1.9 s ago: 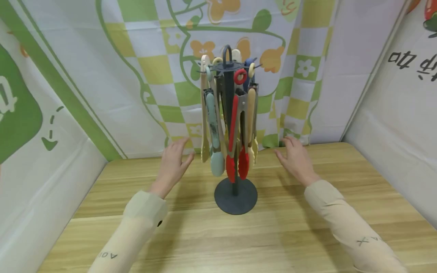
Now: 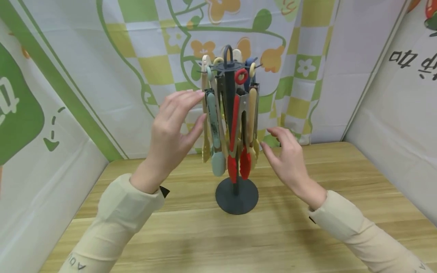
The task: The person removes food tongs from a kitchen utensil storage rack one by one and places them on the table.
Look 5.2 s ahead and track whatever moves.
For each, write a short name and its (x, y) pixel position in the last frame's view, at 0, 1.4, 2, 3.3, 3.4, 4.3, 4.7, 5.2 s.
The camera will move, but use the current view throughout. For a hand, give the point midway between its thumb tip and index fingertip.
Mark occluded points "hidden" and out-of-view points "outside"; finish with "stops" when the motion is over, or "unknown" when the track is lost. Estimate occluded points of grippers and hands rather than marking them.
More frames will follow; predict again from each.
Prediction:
red silicone tongs: (239, 127) (239, 127) (239, 127) (242, 127) (242, 127) (251, 128) (263, 132) (272, 137)
left hand: (198, 105) (220, 75) stops
right hand: (257, 136) (235, 134) (231, 137) (233, 140) (233, 140) (240, 141) (252, 145) (261, 147)

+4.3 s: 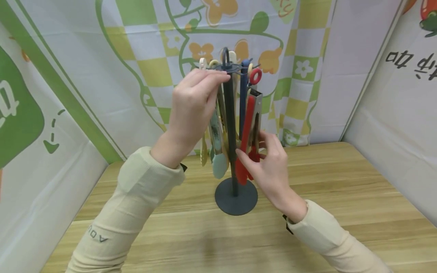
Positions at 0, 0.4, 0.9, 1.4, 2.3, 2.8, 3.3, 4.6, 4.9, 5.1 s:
red silicone tongs: (250, 129) (262, 133) (271, 137) (277, 145) (285, 158) (287, 168) (288, 177) (290, 185) stops
right hand: (239, 142) (250, 146) (259, 147) (267, 151) (275, 161) (277, 170) (278, 177) (281, 185) stops

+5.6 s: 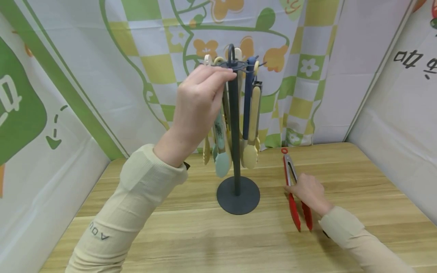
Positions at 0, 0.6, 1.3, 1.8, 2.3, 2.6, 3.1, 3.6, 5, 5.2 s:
right hand: (283, 187) (282, 188) (281, 189) (281, 182) (278, 154) (272, 148) (262, 145) (255, 143) (243, 144) (243, 144)

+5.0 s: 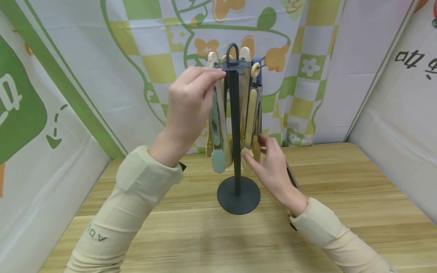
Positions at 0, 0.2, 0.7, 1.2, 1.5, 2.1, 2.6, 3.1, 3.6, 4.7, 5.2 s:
pale yellow silicone tongs: (252, 118) (252, 118) (253, 118) (256, 115) (259, 114) (271, 117) (278, 118) (285, 119) (290, 123) (305, 133) (310, 139)
right hand: (243, 144) (244, 144) (245, 144) (247, 143) (249, 143) (258, 146) (266, 146) (271, 146) (277, 147) (296, 154) (301, 157)

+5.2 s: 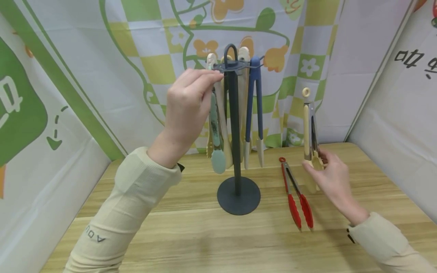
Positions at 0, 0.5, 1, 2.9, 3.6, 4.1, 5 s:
pale yellow silicone tongs: (310, 139) (314, 147) (317, 151) (318, 172) (320, 183) (319, 187) (317, 191)
right hand: (301, 157) (306, 162) (309, 164) (310, 181) (312, 194) (312, 199) (310, 199)

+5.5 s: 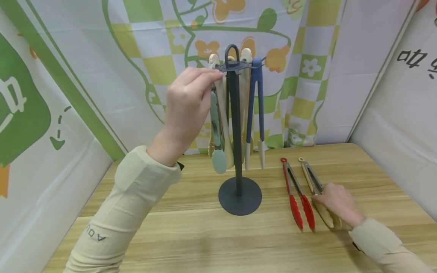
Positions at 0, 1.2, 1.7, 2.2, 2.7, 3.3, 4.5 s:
right hand: (310, 198) (306, 190) (289, 154) (269, 143) (251, 138) (245, 140) (246, 148)

